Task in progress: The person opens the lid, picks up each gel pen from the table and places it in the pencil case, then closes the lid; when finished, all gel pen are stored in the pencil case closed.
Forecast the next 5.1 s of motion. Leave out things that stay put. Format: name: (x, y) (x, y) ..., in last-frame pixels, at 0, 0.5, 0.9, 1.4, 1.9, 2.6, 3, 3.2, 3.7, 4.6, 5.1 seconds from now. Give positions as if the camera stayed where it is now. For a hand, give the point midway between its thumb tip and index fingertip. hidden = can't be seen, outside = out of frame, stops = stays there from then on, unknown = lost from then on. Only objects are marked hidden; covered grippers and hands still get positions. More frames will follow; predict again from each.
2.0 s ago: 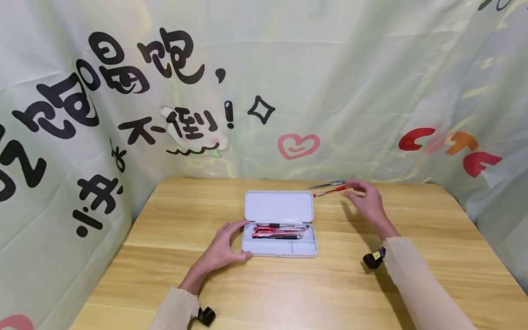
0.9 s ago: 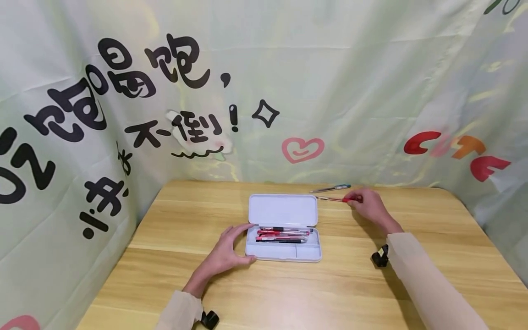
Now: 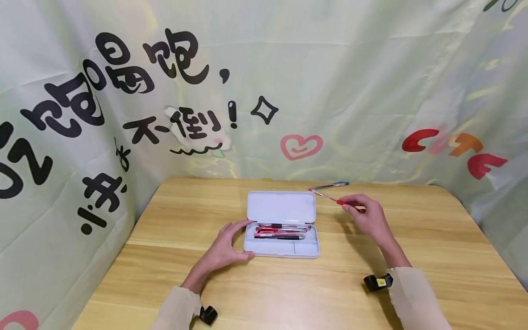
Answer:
red gel pen: (332, 200) (309, 210) (291, 220) (283, 227) stops
dark blue-gray gel pen: (330, 186) (330, 186) (330, 186) (330, 186) (330, 186) (330, 186) (330, 186) (328, 186) (330, 190) (328, 198) (311, 206)
right hand: (347, 204) (323, 214) (306, 222) (296, 229) (299, 226) (331, 194) (342, 185) (342, 185) (341, 192) (338, 201) (322, 209)

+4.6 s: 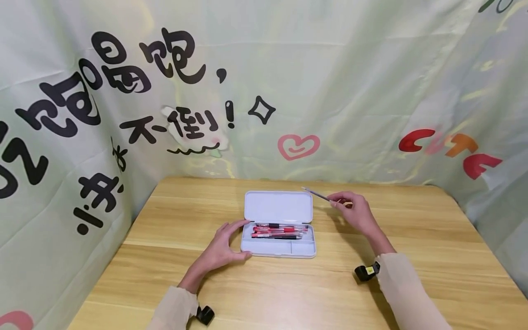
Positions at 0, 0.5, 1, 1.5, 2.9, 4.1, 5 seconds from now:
dark blue-gray gel pen: (325, 198) (308, 206) (296, 217) (286, 227) (286, 230) hidden hidden
pale lavender pencil case: (279, 225) (279, 225) (279, 225) (279, 225) (279, 225) (279, 235) (277, 238)
right hand: (335, 201) (319, 209) (307, 220) (294, 230) (315, 213) (317, 220) (313, 238)

